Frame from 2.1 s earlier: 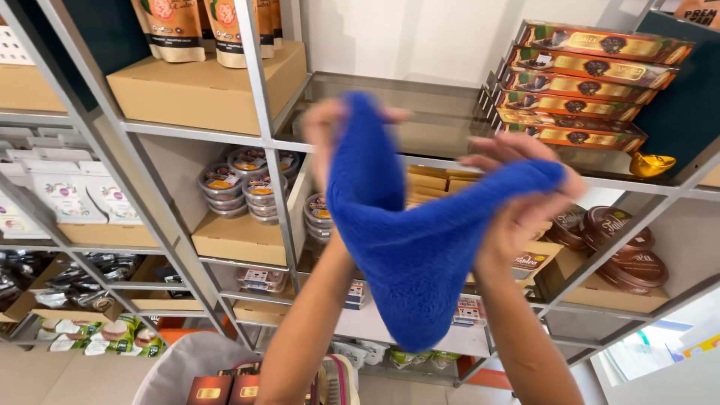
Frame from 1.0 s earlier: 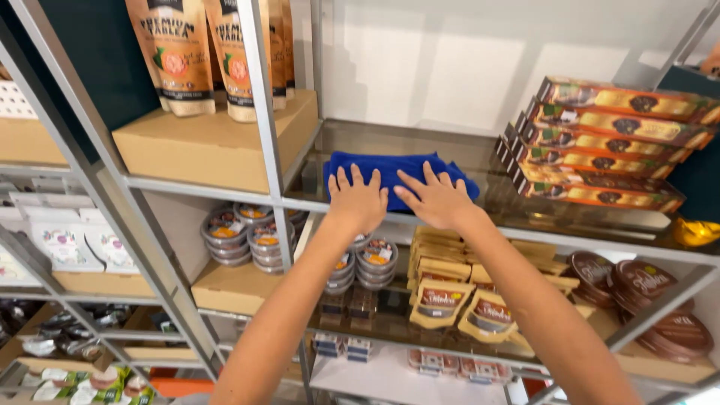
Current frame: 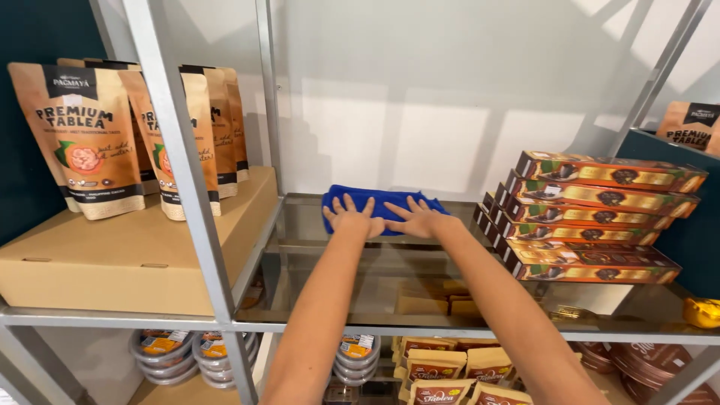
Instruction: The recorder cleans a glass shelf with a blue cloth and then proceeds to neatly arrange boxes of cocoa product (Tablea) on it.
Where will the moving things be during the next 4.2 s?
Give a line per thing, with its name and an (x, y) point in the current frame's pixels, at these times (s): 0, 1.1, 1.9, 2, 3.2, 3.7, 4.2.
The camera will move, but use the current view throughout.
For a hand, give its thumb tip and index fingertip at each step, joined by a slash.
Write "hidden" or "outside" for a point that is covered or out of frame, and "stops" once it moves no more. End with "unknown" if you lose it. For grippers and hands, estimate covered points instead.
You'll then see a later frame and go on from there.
blue cloth: (380, 209) (343, 210) (395, 226) (395, 255) (349, 214) (391, 289) (402, 213)
left hand: (380, 220)/(369, 199) (341, 223)/(328, 204) (388, 241)/(380, 221) (389, 273)/(373, 246) unknown
right hand: (384, 225)/(386, 205) (337, 227)/(333, 204) (392, 243)/(391, 218) (394, 274)/(388, 240) (346, 220)/(346, 201) (393, 303)/(384, 266) (401, 221)/(400, 202)

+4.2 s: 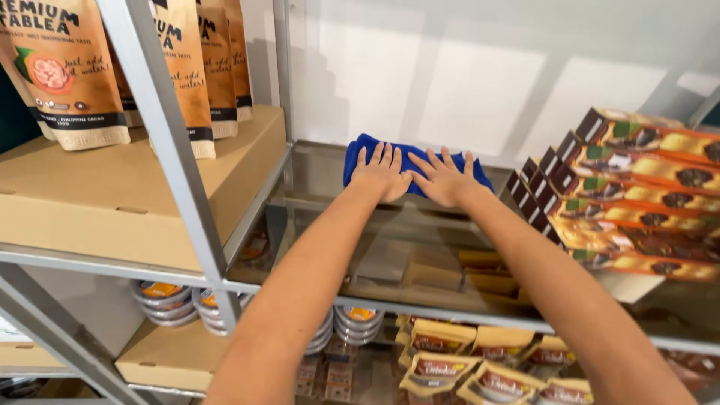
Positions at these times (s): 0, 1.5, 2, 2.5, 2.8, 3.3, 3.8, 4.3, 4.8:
blue cloth: (412, 166) (405, 158) (401, 175) (362, 237) (347, 183) (348, 152) (411, 171) (433, 226) (430, 280)
left hand: (411, 173)/(398, 149) (407, 161)/(392, 140) (401, 190)/(386, 168) (360, 251)/(343, 210) (347, 192)/(330, 168) (350, 162)/(331, 139) (410, 182)/(394, 159) unknown
right hand: (410, 175)/(411, 154) (409, 163)/(411, 141) (403, 189)/(409, 162) (362, 253)/(372, 208) (346, 193)/(351, 165) (356, 159)/(352, 137) (415, 183)/(417, 157) (437, 242)/(444, 204) (473, 360)/(453, 264)

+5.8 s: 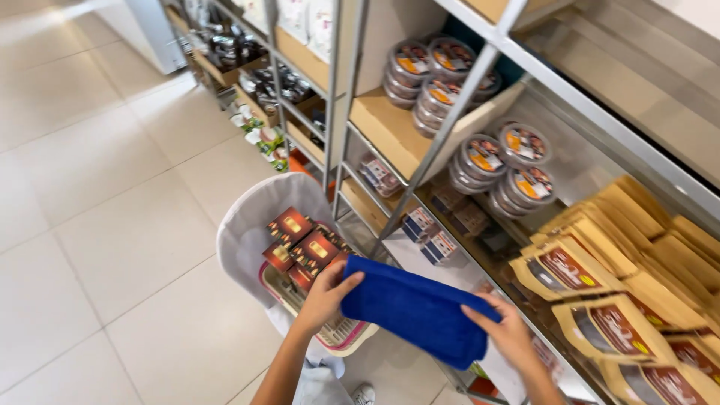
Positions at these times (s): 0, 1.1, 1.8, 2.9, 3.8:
blue cloth: (416, 311) (256, 189) (268, 194) stops
brown and gold Tablea box: (315, 252) (315, 252) (315, 252) (329, 261) (577, 129)
brown and gold Tablea box: hidden (349, 277) (349, 277) (357, 287) (652, 253)
left hand: (363, 278)/(366, 270) (273, 210)/(277, 192) (296, 238)/(307, 208) (318, 278)/(345, 246) (538, 182)/(633, 95)
right hand: (467, 314)/(464, 301) (391, 294)/(385, 290) (354, 316)/(388, 285) (348, 309)/(385, 281) (612, 305)/outside

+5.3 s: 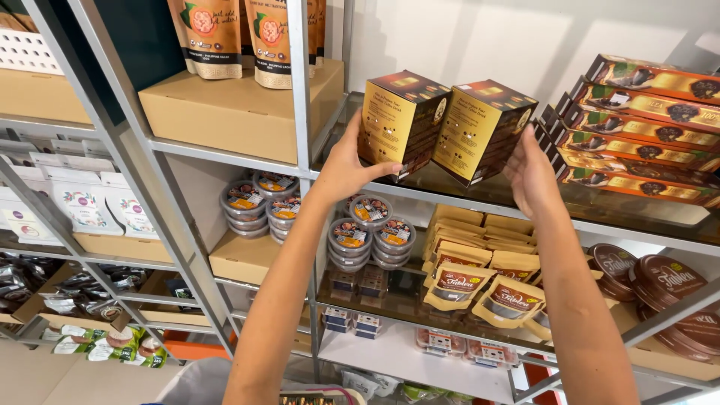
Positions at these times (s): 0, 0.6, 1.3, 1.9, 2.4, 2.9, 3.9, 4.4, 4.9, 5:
left hand: (401, 168)/(361, 102) (382, 141)/(357, 109) (390, 167)/(378, 121) (393, 162)/(378, 114) (397, 156)/(384, 94) (393, 155)/(382, 97) (406, 154)/(379, 104) (397, 135)/(369, 98) (393, 137)/(370, 108) (393, 137)/(369, 110)
right hand: (536, 127)/(517, 134) (512, 144)/(513, 134) (472, 169)/(541, 112) (498, 162)/(520, 118) (503, 162)/(518, 119) (503, 161)/(518, 118) (502, 160)/(517, 120) (501, 160)/(519, 120) stops

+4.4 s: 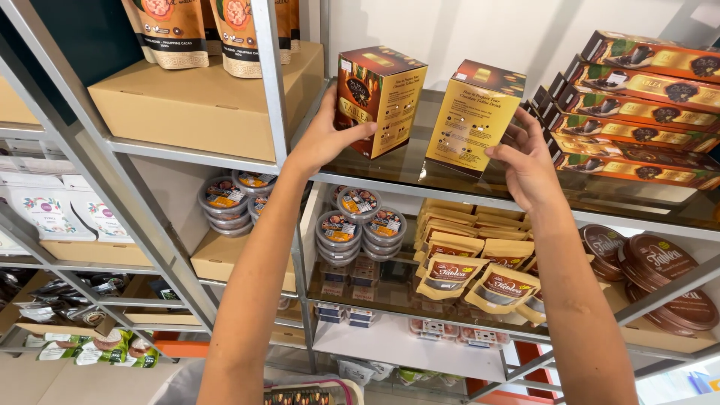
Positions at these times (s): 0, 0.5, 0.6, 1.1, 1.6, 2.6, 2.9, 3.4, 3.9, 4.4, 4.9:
brown and gold Tablea box: (476, 118) (474, 117) (474, 116) (472, 117) (471, 116) (473, 113) (474, 114) (475, 114) (475, 115) (476, 113) (460, 113)
left hand: (380, 127)/(348, 85) (376, 128)/(350, 96) (376, 128)/(349, 98) (375, 131)/(348, 96) (375, 135)/(349, 96) stops
right hand: (492, 149)/(510, 106) (488, 151)/(511, 107) (487, 151)/(510, 107) (482, 152)/(511, 107) (475, 150)/(510, 109) (469, 148)/(513, 111) (467, 148)/(513, 113) (468, 149)/(515, 114) (469, 151)/(515, 116) (473, 153)/(518, 126) (486, 134)/(507, 103)

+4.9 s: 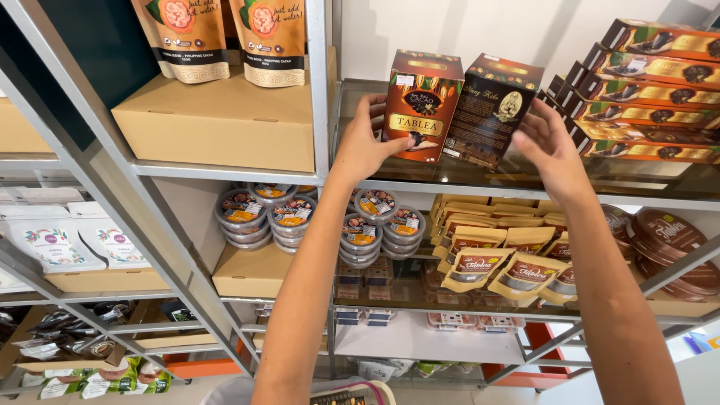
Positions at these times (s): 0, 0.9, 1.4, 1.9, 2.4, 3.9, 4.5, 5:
brown and gold Tablea box: (422, 107) (423, 105) (421, 105) (421, 103) (398, 89) (371, 68) stops
brown and gold Tablea box: (493, 111) (493, 103) (494, 109) (490, 108) (460, 95) (425, 70) stops
left hand: (413, 142)/(385, 97) (414, 140)/(386, 102) (413, 139)/(387, 101) (412, 139)/(389, 96) (383, 127)/(365, 75) (361, 88)/(337, 35) (359, 94)/(337, 37) (358, 94)/(341, 36)
right hand: (524, 131)/(540, 98) (483, 147)/(513, 151) (512, 129)/(542, 103) (489, 136)/(510, 96) (452, 131)/(486, 85) (437, 89)/(453, 32) (439, 87)/(453, 31) (444, 90)/(456, 30)

